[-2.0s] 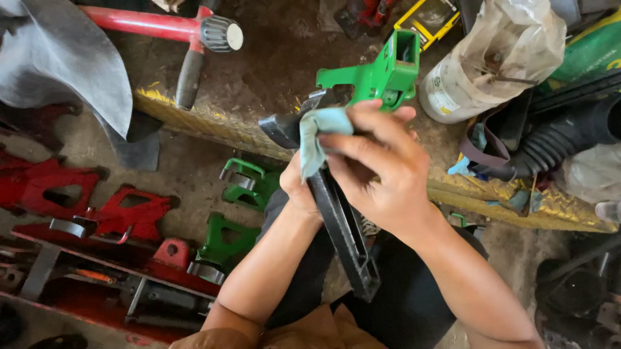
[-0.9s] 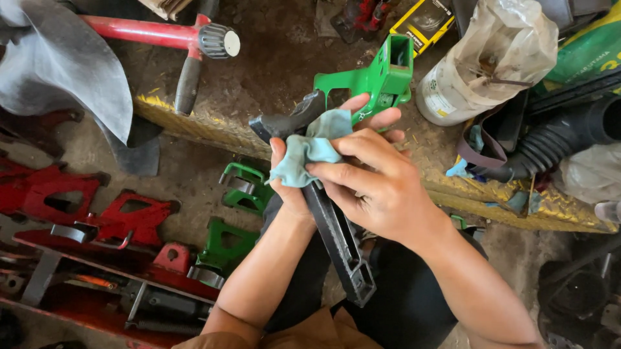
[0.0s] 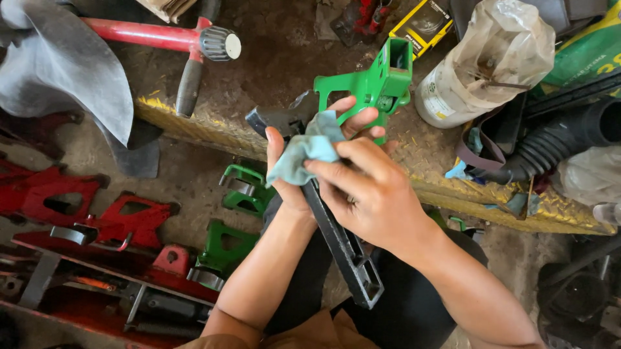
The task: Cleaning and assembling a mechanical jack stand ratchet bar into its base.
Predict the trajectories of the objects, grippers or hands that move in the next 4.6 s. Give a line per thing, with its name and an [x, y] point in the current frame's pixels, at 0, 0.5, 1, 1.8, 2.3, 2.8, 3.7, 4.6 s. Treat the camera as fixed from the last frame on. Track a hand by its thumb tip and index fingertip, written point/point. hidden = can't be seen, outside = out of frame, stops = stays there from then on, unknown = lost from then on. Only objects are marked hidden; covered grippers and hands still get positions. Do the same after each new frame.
light blue cloth: [305, 153] [305, 158] [308, 159] [313, 171] [315, 172] [316, 172] [316, 177] [319, 188]
left hand: [259, 130]/[350, 103] [260, 128]/[343, 104] [260, 126]/[341, 105] [267, 124]/[343, 110] [265, 124]/[341, 108] [264, 125]/[338, 109] stops
right hand: [320, 181]/[310, 164] [321, 183]/[311, 170] [323, 188]/[316, 170] [329, 195]/[325, 179] [331, 196]/[328, 180] [330, 196]/[327, 180] [333, 198]/[328, 182] [337, 211]/[333, 196]

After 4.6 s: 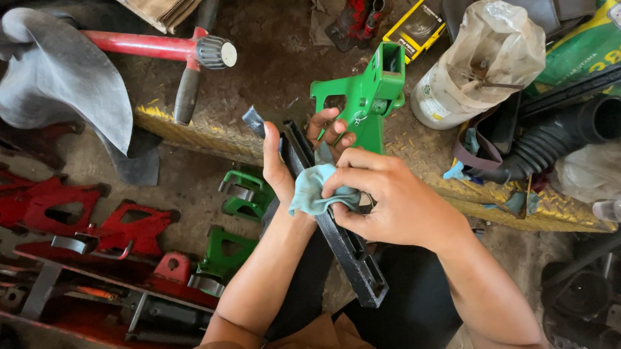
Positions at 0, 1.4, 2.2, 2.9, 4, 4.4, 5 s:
light blue cloth: [316, 189] [317, 190] [316, 179] [314, 167] [315, 169] [316, 169] [321, 196]
right hand: [334, 211]/[330, 197] [337, 209]/[327, 193] [330, 195]/[324, 168] [328, 186]/[322, 155] [331, 188]/[324, 157] [333, 187]/[324, 156] [339, 216]/[329, 195]

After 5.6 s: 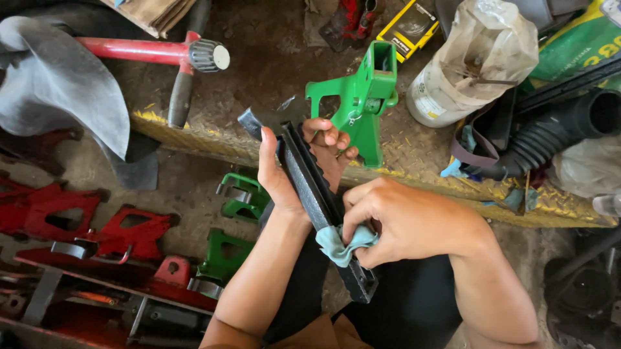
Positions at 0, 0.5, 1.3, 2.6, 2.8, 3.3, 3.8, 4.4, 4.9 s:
light blue cloth: [342, 242] [334, 226] [322, 193] [323, 191] [325, 190] [326, 189] [322, 186] [314, 169] [306, 184]
left hand: [257, 131]/[322, 127] [258, 139]/[329, 128] [267, 131]/[334, 124] [269, 131]/[336, 121] [274, 132]/[339, 126] [279, 128]/[341, 123] [275, 135]/[341, 128] [273, 136]/[345, 126] [280, 133]/[346, 123]
right hand: [362, 261]/[351, 242] [350, 242]/[342, 225] [332, 211]/[326, 188] [333, 210]/[325, 186] [334, 208]/[328, 184] [335, 206]/[329, 182] [333, 206]/[331, 183] [331, 184]/[326, 161] [322, 202]/[311, 178]

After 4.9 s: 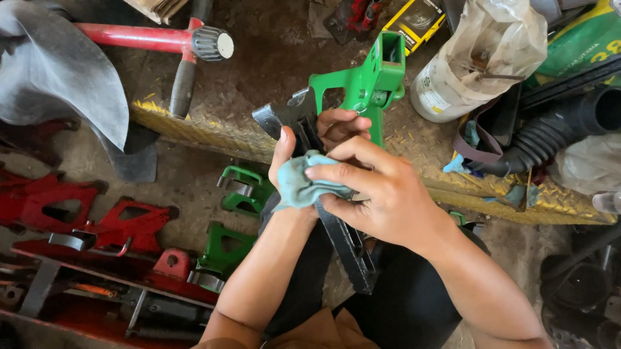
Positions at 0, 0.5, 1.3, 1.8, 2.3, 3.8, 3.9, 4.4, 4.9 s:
black metal ratchet bar: [326, 199] [331, 201] [315, 175] [311, 167] [314, 182] [308, 176] [307, 174] [334, 176] [346, 217]
light blue cloth: [307, 180] [313, 177] [331, 195] [334, 189] [413, 135] [351, 170] [348, 166] [372, 205] [374, 171]
left hand: [279, 128]/[348, 118] [291, 127]/[347, 117] [264, 133]/[314, 118] [261, 123]/[288, 116] [240, 126]/[295, 124] [364, 181]/[338, 152] [357, 189]/[330, 142] [380, 223]/[377, 166] [365, 259]/[388, 216]
right hand: [323, 199]/[312, 174] [328, 199]/[319, 163] [349, 202]/[333, 180] [341, 198]/[331, 170] [415, 143]/[419, 127] [387, 207]/[346, 144] [360, 188]/[342, 147] [401, 220]/[370, 205] [402, 179]/[393, 145]

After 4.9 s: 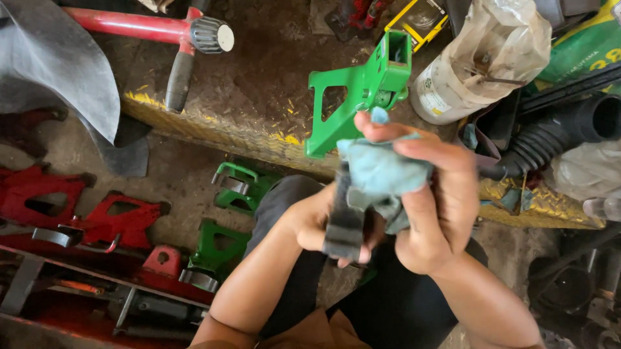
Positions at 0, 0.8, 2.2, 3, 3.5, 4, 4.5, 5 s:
black metal ratchet bar: [347, 215] [362, 229] [315, 152] [313, 149] [333, 167] [317, 189] [317, 189] [315, 183]
light blue cloth: [382, 170] [430, 194] [330, 133] [322, 130] [379, 182] [374, 179] [303, 283] [316, 272]
left hand: [366, 259]/[390, 216] [357, 279]/[361, 265] [276, 144]/[334, 119] [254, 125]/[298, 90] [240, 149]/[323, 124] [274, 117]/[315, 129] [292, 119]/[319, 140] [284, 120]/[313, 137]
right hand: [413, 179]/[402, 143] [470, 113]/[440, 186] [326, 162]/[324, 150] [333, 152]/[318, 125] [356, 227]/[345, 194] [384, 163]/[363, 174] [324, 300]/[318, 295] [320, 264]/[329, 266]

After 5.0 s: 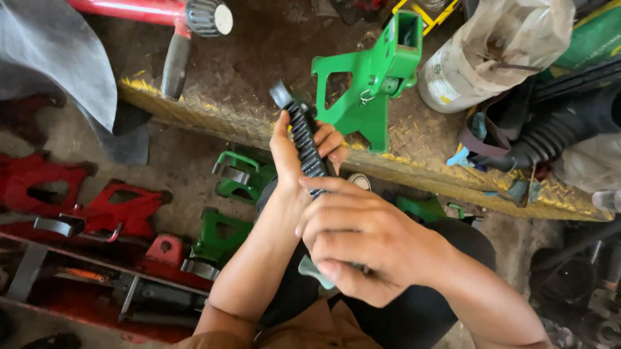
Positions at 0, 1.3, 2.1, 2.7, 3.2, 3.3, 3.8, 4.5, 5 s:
black metal ratchet bar: [314, 174] [315, 175] [314, 169] [316, 173] [319, 164] [319, 168] [327, 185] [329, 189] [333, 192]
light blue cloth: [315, 269] [306, 230] [314, 238] [316, 234] [311, 222] [312, 219] [388, 144] [330, 174] [313, 178]
left hand: [283, 109]/[313, 127] [287, 118]/[310, 130] [294, 117]/[317, 134] [298, 118]/[319, 136] [299, 116]/[324, 135] [299, 117]/[324, 134] [296, 119]/[325, 133] [300, 120]/[325, 139] [306, 123]/[334, 139]
right hand: [320, 262]/[329, 263] [300, 253]/[287, 250] [325, 243]/[299, 213] [320, 245]/[315, 220] [320, 214]/[307, 212] [323, 211]/[312, 208] [419, 129]/[431, 115] [359, 189]/[346, 179] [327, 187]/[317, 175]

